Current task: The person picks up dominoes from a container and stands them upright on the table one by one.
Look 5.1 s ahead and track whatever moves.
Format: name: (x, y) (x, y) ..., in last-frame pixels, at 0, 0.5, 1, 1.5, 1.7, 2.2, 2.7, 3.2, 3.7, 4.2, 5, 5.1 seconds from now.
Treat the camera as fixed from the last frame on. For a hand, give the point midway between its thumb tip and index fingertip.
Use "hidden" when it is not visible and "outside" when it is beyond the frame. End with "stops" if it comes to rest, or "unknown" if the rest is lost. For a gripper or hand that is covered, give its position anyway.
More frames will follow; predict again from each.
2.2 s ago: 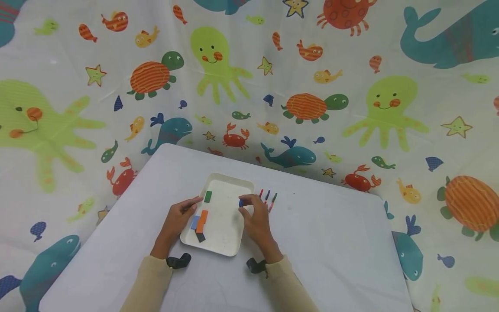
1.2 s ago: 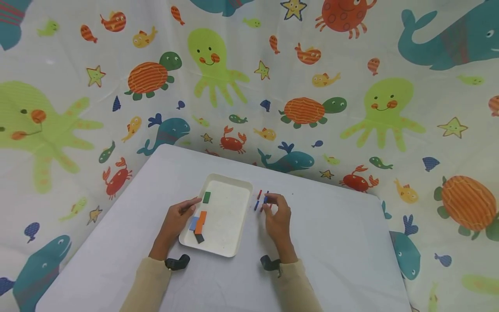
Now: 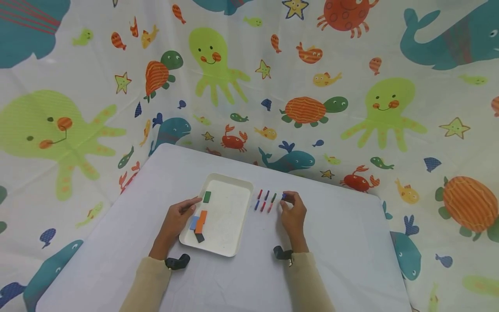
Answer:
right hand: (279, 196) (280, 197) (280, 196) (281, 194) (281, 194) (281, 192) (281, 187) (272, 187) (261, 191) (249, 195) (227, 203) (224, 205)

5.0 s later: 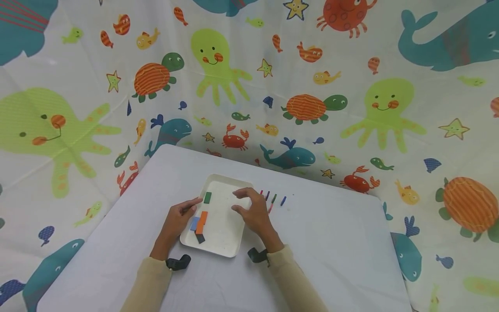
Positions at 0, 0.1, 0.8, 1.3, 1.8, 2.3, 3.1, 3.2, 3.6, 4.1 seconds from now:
orange domino: (200, 228) (200, 228) (200, 228) (200, 228) (197, 223) (197, 225) (197, 228) (197, 227) (202, 221) (208, 216)
right hand: (229, 200) (225, 202) (205, 211) (196, 219) (193, 224) (194, 225) (191, 230) (192, 229) (196, 223) (202, 218)

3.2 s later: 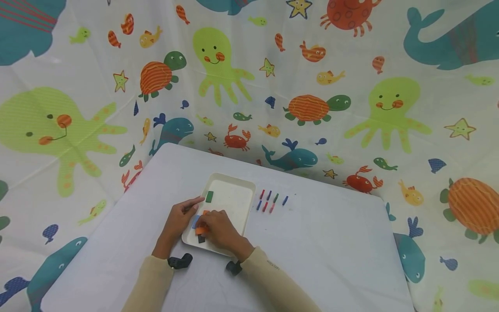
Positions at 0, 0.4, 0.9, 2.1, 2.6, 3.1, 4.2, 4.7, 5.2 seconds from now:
orange domino: (201, 231) (206, 224) (212, 219) (248, 201) (265, 197) (278, 199) (283, 209) stops
right hand: (194, 231) (198, 225) (204, 220) (242, 201) (260, 197) (274, 198) (279, 209) (278, 209) (280, 204)

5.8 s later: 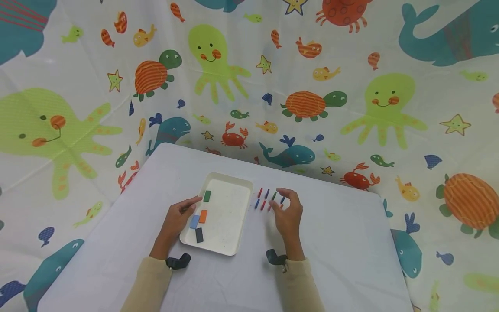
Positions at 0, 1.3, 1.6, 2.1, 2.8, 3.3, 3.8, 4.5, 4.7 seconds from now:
right hand: (271, 194) (240, 194) (230, 196) (214, 196) (204, 192) (202, 192) (200, 192) (204, 192) (204, 193)

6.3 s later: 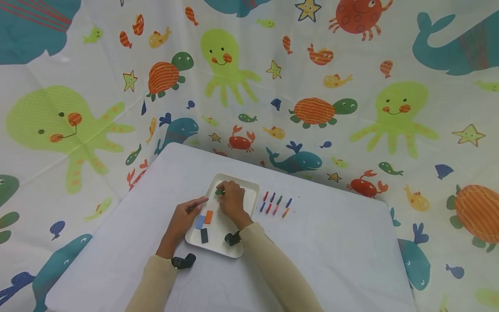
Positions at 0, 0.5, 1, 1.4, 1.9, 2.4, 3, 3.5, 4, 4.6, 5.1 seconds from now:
green domino: (220, 192) (224, 189) (228, 186) (234, 186) (241, 186) (250, 190) (259, 200) (262, 209) (260, 213) stops
right hand: (214, 191) (217, 188) (221, 185) (227, 184) (236, 185) (246, 190) (255, 199) (258, 208) (256, 213) stops

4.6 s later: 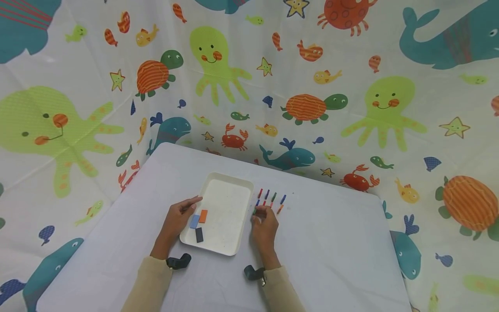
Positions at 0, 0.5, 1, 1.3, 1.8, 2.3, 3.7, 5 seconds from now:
right hand: (251, 214) (251, 214) (250, 208) (245, 205) (229, 204) (215, 208) (197, 213) (201, 215)

